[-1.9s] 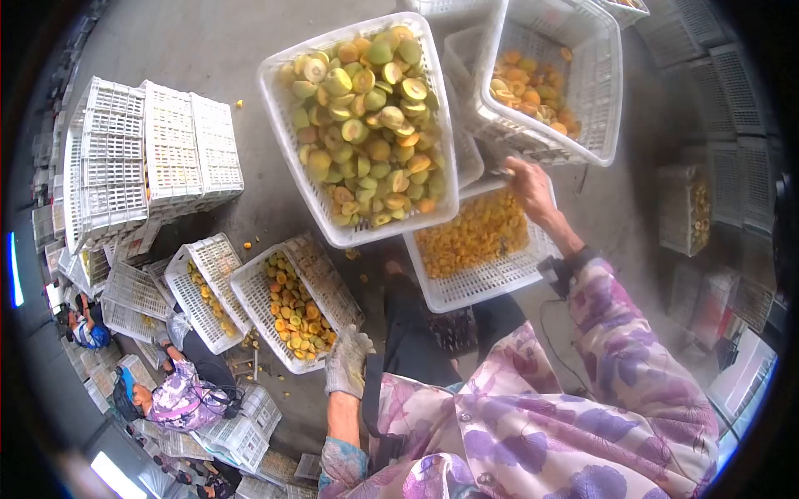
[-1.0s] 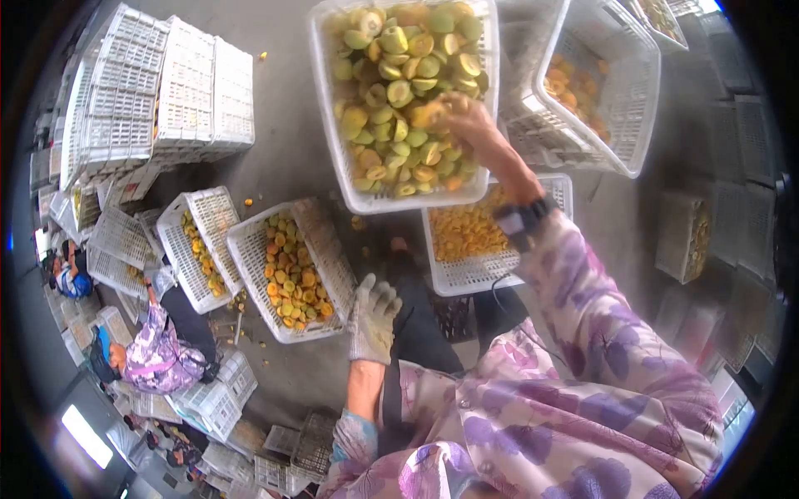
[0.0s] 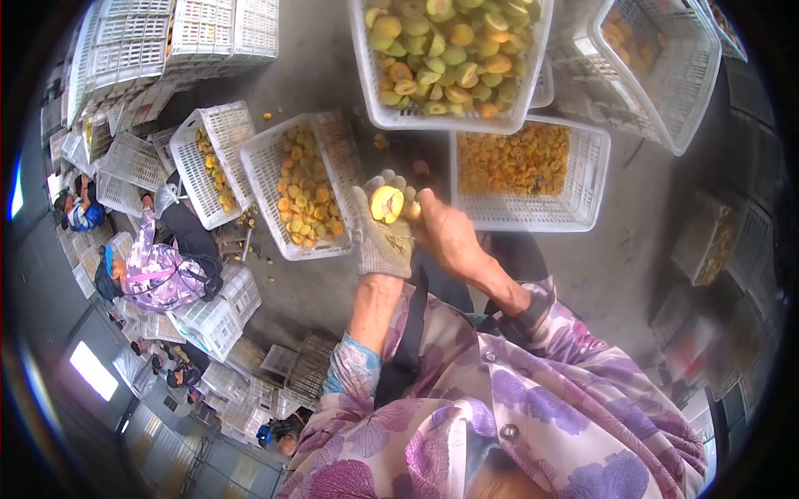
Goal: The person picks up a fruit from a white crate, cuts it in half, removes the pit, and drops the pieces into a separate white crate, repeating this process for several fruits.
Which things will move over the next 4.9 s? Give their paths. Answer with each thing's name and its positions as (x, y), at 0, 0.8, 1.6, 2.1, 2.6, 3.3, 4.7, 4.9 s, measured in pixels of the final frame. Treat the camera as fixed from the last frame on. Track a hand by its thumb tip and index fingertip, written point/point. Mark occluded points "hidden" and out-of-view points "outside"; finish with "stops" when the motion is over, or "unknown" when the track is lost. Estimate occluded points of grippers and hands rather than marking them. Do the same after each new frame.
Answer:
wooden-handled pitting knife: (411, 210) (410, 226) (448, 252) (544, 162) (466, 62) (473, 141) (453, 141) (463, 146)
yellow fruit half: (386, 203) (395, 219) (429, 232) (333, 193) hidden hidden hidden hidden
green fruit half: hidden hidden hidden hidden hidden (453, 156) (443, 131) (456, 135)
left hand: (355, 189)/(375, 176) (366, 196)/(392, 201) (416, 182)/(431, 212) (322, 211)/(340, 200) (377, 210)/(398, 205) (368, 185)/(398, 181) (423, 80)/(453, 103) (463, 84)/(476, 118)
right hand: (421, 222)/(428, 209) (410, 239)/(414, 227) (459, 275)/(461, 275) (545, 176)/(541, 172) (461, 67)/(468, 61) (469, 167)/(469, 143) (452, 165)/(461, 158) (470, 167)/(472, 164)

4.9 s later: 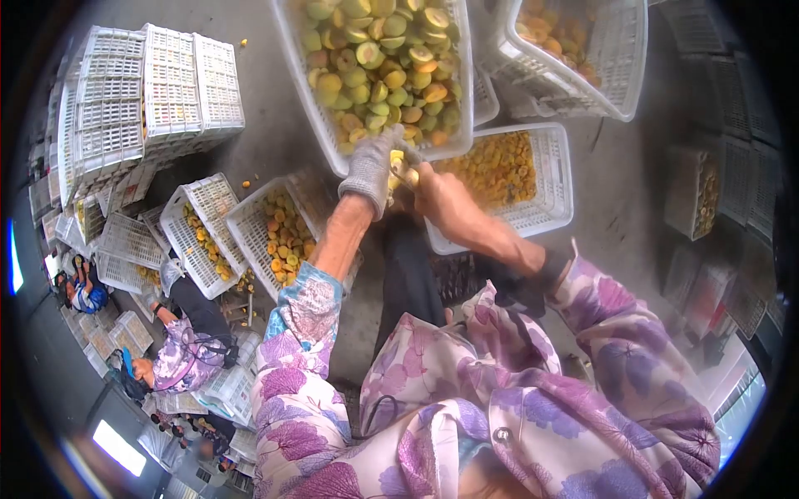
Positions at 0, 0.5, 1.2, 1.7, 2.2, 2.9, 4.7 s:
wooden-handled pitting knife: (408, 177) (423, 195) (425, 192) (436, 197) (441, 184) (449, 199) hidden
green fruit half: (396, 170) (411, 189) (416, 180) (425, 182) (435, 172) hidden hidden
left hand: (391, 123)/(410, 150) (405, 127)/(425, 155) (376, 139)/(410, 158) (389, 130)/(422, 158) (401, 127)/(434, 154) (447, 129)/(465, 169) (349, 219)/(357, 207)
right hand: (419, 194)/(420, 191) (425, 215)/(431, 213) (431, 206)/(433, 202) (437, 223)/(444, 217) (452, 211)/(459, 203) (450, 216)/(457, 217) (427, 19)/(436, 21)

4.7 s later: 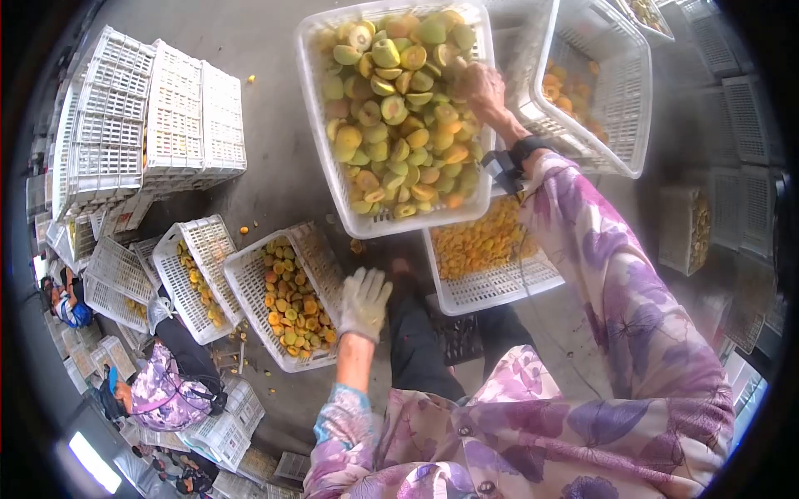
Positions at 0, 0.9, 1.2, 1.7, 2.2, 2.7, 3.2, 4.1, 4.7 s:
wooden-handled pitting knife: hidden (447, 218) (449, 224) (452, 226) (450, 212) (445, 214) (441, 208) (459, 224) (474, 216)
green fruit half: hidden (434, 203) (441, 206) (450, 195) (437, 180) (442, 194) (430, 188) (456, 193) (475, 195)
left hand: (366, 285)/(372, 271) (403, 192)/(429, 187) (410, 191)/(437, 185) (438, 177)/(447, 178) (427, 167)/(440, 161) (435, 170)/(448, 177) (418, 167)/(439, 164) (455, 165)/(454, 182) (473, 171)/(478, 185)
right hand: (457, 77)/(466, 80) (456, 237)/(462, 223) (453, 242)/(458, 232) (446, 243)/(451, 226) (448, 243)/(447, 240) (449, 237)/(460, 224) (440, 235)/(450, 212) (455, 253)/(457, 249) (482, 242)/(481, 240)

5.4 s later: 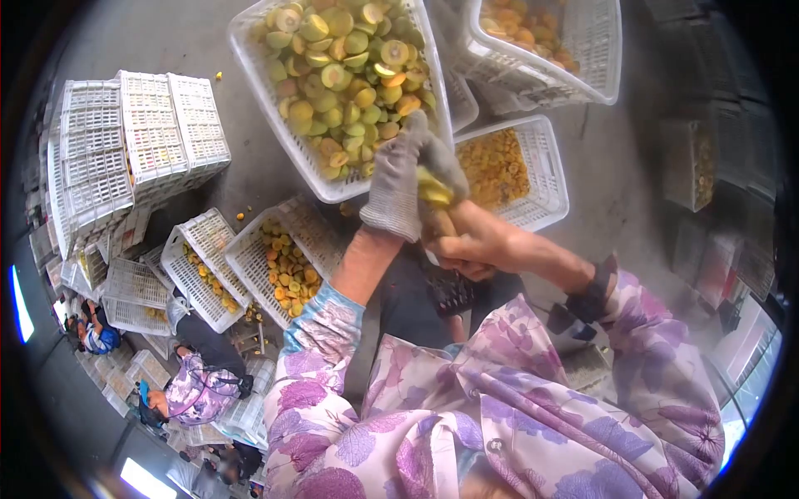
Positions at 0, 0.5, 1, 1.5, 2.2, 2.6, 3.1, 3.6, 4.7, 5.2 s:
wooden-handled pitting knife: (438, 222) (403, 99) (380, 34) (373, 133) (392, 154) (377, 159) (422, 188) (467, 232) (360, 122) (400, 190)
green fruit half: (432, 188) (276, 290) hidden hidden hidden hidden hidden hidden hidden hidden
green fruit half: (395, 52) (395, 52) (374, 105) (352, 174) (369, 155) (357, 161) (412, 174) (446, 213) hidden hidden
yellow-green fruit half: hidden hidden hidden hidden hidden hidden hidden hidden (352, 126) (373, 182)
left hand: (414, 131)/(433, 156) (258, 283)/(268, 284) (298, 249)/(310, 245) (317, 142)/(356, 137) (320, 122)/(362, 125) (311, 126)/(351, 129) (391, 112)/(413, 153) (416, 152)/(435, 183) (314, 182)/(343, 169) (323, 154)/(362, 155)
right hand: (440, 249)/(452, 247) (477, 183)/(469, 178) (380, 47)/(386, 39) (366, 163)/(363, 145) (412, 177)/(414, 161) (387, 185)/(390, 166) (420, 205)/(425, 208) (476, 249)/(474, 249) (364, 137)/(363, 130) (417, 206)/(417, 193)

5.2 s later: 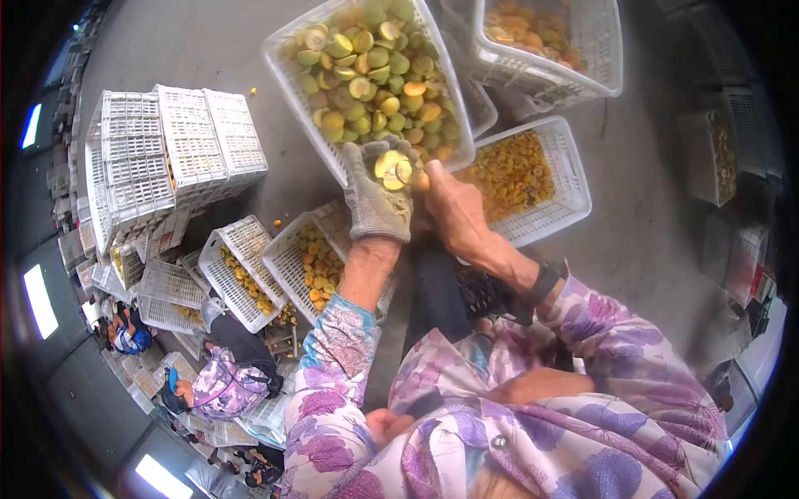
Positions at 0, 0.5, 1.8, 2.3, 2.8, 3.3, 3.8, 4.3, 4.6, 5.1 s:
wooden-handled pitting knife: (418, 180) (409, 186) (421, 154) (460, 175) (491, 190) (479, 148) (407, 87) (415, 188) (455, 202) (546, 207)
yellow-green fruit half: (392, 170) (392, 178) (406, 147) (433, 153) (459, 186) (285, 325) hidden hidden hidden hidden
small yellow fruit half: hidden hidden hidden hidden hidden hidden hidden (400, 189) (438, 193) hidden
orange fruit half: (415, 89) (415, 89) (415, 89) (415, 89) (415, 89) (415, 89) (412, 128) (409, 172) (428, 175) (391, 221)
left hand: (350, 147)/(382, 148) (349, 143)/(383, 160) (359, 116)/(390, 128) (399, 87)/(421, 136) (439, 138)/(465, 163) (259, 307)/(279, 310) (301, 301)/(311, 302) (373, 161)/(400, 150) (404, 145)/(433, 157) (398, 186)/(409, 191)
right hand: (434, 194)/(432, 182) (417, 210)/(416, 203) (433, 202)/(438, 155) (465, 202)/(453, 201) (499, 207)/(489, 198) (483, 155)/(483, 153) (414, 93)/(413, 89) (425, 196)/(415, 176) (459, 238)/(453, 244) (537, 225)/(523, 222)

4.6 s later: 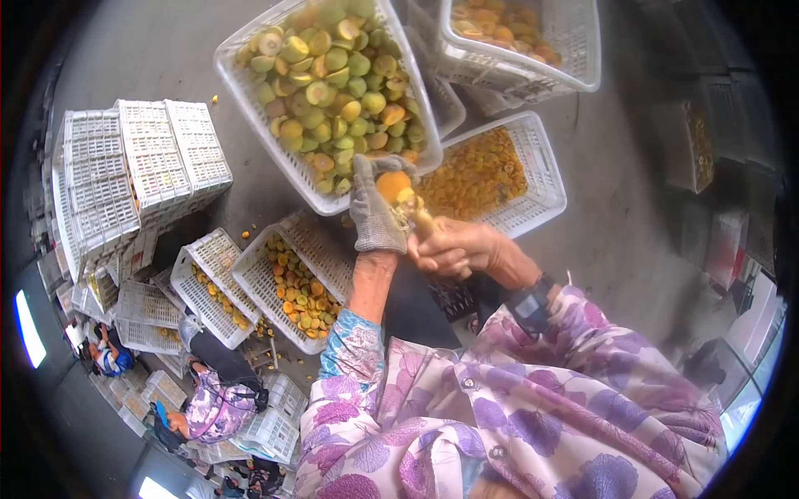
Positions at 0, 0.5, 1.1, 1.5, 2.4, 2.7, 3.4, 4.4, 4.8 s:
wooden-handled pitting knife: (422, 220) (522, 218) (445, 184) (412, 157) (361, 102) (358, 140) (340, 136) (377, 118) (397, 149)
orange fruit half: (393, 186) (357, 238) (415, 171) (283, 293) hidden hidden hidden hidden hidden
large green fruit half: hidden hidden hidden hidden hidden (346, 170) (309, 143) (358, 97) (384, 116)
left hand: (363, 159)/(397, 170) (359, 203)/(372, 208) (390, 138)/(417, 124) (264, 289)/(273, 288) (321, 227)/(336, 215) (317, 151)/(347, 134) (267, 127)/(301, 111) (311, 79)/(360, 73) (382, 62)/(405, 100)
right hand: (429, 259)/(423, 264) (514, 239)/(497, 236) (453, 201)/(461, 185) (421, 168)/(421, 161) (366, 106)/(367, 94) (355, 159)/(352, 153) (381, 154)/(349, 125) (399, 150)/(393, 120) (401, 177)/(404, 178)

